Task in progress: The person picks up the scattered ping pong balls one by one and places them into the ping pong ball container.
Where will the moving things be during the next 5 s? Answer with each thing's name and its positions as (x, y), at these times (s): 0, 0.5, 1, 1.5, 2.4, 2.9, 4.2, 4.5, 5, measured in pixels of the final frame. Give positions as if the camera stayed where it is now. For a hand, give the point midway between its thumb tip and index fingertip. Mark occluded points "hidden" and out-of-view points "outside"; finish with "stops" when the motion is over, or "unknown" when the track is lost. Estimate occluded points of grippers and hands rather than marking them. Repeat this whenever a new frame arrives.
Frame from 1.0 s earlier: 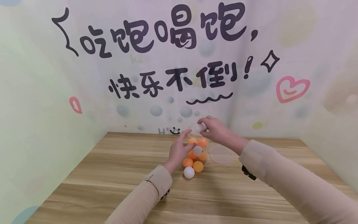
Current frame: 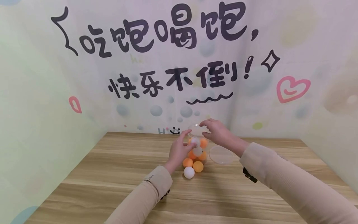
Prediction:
white ping pong ball: (189, 173) (189, 173) (189, 173) (189, 173) (188, 174) (188, 175) (186, 131) (190, 125) (197, 134)
left hand: (193, 136) (194, 136) (194, 137) (192, 136) (190, 174) (190, 176) (187, 131) (190, 124) (192, 123)
right hand: (201, 131) (205, 135) (203, 136) stops

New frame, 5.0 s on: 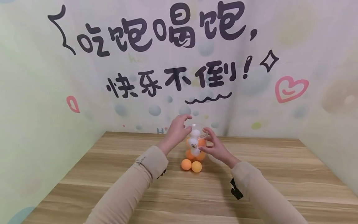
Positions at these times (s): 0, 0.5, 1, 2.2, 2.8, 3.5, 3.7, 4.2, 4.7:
orange ping pong ball: (186, 165) (186, 165) (186, 165) (178, 128) (190, 122) (201, 136) stops
left hand: (191, 123) (185, 135) (188, 162) (179, 129) (191, 122) (193, 123) (192, 126) (192, 159) (195, 168)

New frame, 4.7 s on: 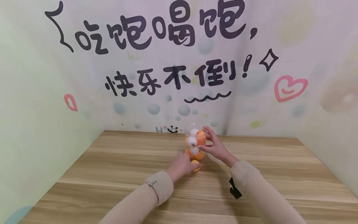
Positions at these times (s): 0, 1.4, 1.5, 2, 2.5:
yellow-orange ping pong ball: (195, 166) (180, 143) (180, 142) (177, 129) (187, 124)
left hand: (195, 167) (181, 147) (180, 145) (177, 128) (188, 121)

